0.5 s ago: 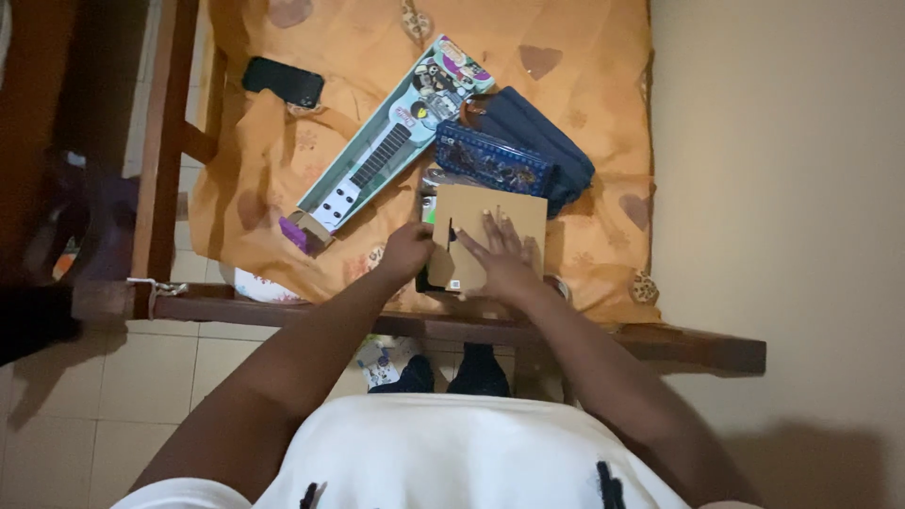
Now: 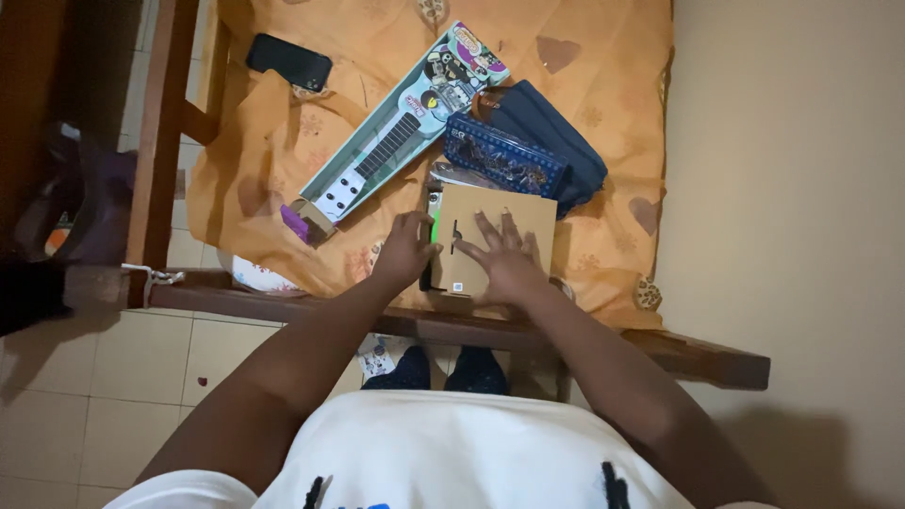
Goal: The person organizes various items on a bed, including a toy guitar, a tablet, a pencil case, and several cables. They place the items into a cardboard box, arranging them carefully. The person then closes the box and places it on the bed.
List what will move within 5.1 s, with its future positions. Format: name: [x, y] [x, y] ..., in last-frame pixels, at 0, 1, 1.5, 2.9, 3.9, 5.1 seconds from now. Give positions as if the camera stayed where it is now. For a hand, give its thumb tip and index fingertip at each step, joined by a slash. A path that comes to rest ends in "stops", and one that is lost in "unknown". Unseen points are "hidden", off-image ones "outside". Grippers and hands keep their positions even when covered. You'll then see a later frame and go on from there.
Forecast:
brown cardboard box: [489, 246] [492, 243] [500, 239] [492, 247] [492, 254] [468, 254]
left hand: [437, 244]/[429, 219] [443, 179]/[442, 184] [446, 193]/[459, 172] [449, 208]/[428, 161] [467, 261]/[404, 199] [406, 231]/[404, 232]
right hand: [477, 309]/[454, 242] [603, 215]/[592, 225] [639, 226]/[639, 247] [534, 218]/[546, 199] [527, 220]/[518, 208] [496, 215]/[492, 201]

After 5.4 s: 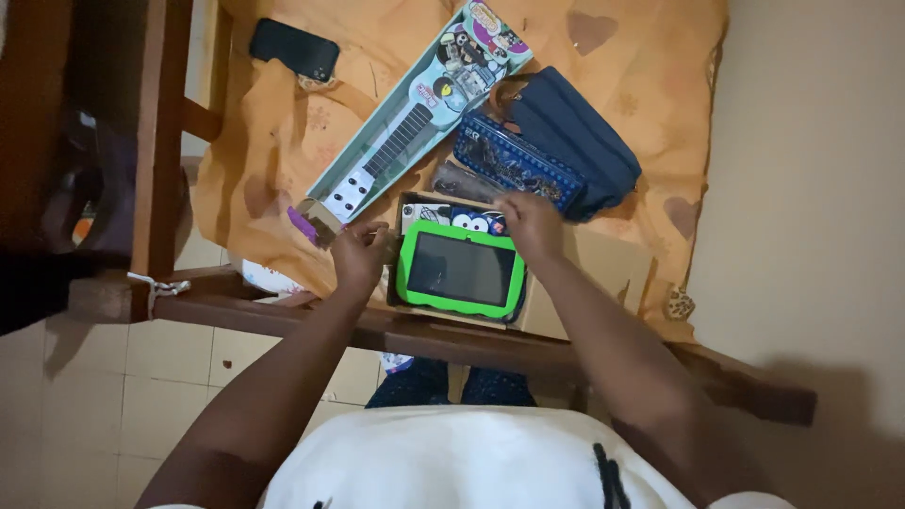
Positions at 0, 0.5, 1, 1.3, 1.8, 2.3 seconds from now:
left hand: [386, 231]/[388, 229] [420, 276]/[387, 272] [424, 278]/[389, 268] [413, 273]/[388, 266] [408, 260]/[396, 264] [431, 267]/[410, 238]
right hand: [504, 204]/[502, 198] [662, 276]/[651, 279] [443, 235]/[444, 235] [413, 234]/[421, 241] [400, 226]/[422, 248] [516, 266]/[531, 257]

